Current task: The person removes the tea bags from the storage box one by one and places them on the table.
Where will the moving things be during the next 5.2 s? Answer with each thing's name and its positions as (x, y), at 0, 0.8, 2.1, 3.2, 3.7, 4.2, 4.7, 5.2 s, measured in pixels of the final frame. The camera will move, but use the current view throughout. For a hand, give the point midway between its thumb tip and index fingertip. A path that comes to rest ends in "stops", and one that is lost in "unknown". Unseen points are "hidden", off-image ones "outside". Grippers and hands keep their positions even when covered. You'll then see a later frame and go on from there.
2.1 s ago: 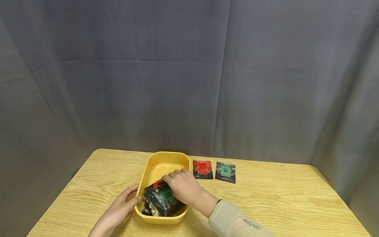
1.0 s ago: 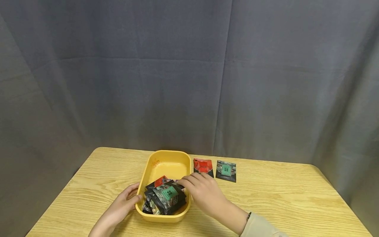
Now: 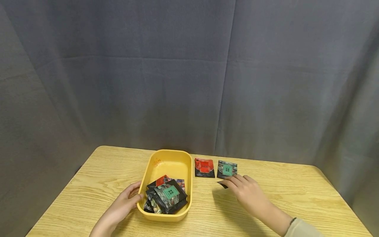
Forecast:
green and black tea bag: (224, 184) (243, 172) (249, 173) (249, 174) stops
right hand: (225, 179) (244, 170) (248, 173) (246, 177) (239, 179) (224, 181) (206, 179) (189, 183)

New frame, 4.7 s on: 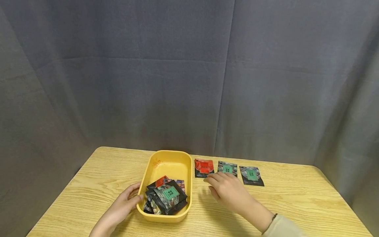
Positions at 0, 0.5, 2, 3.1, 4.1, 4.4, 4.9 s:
green and black tea bag: (171, 195) (171, 195) (168, 196) (166, 190) (163, 189) (167, 188) (185, 189)
right hand: (206, 180) (189, 184) (168, 196) (171, 189) (170, 183) (174, 183) (191, 184)

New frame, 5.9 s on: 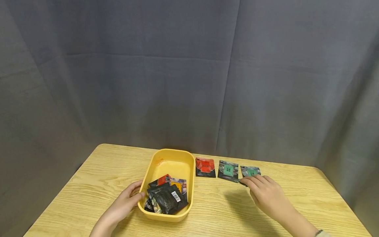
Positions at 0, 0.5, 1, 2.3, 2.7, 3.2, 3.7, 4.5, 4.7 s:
green and black tea bag: (243, 182) (260, 177) (268, 176) (270, 175) (271, 178) (271, 178) (270, 179) (277, 179) (277, 179)
right hand: (242, 178) (259, 175) (267, 173) (271, 173) (269, 176) (268, 178) (267, 175) (239, 178) (231, 179)

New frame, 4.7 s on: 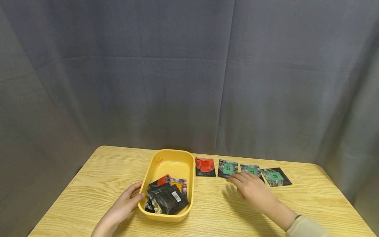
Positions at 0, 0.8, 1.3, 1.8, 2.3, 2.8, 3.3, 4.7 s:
black tea bag with barcode: (169, 199) (169, 199) (169, 199) (168, 201) (168, 199) (168, 198) (170, 199) (192, 179)
right hand: (231, 178) (193, 183) (175, 192) (167, 199) (165, 197) (165, 195) (167, 192) (196, 175)

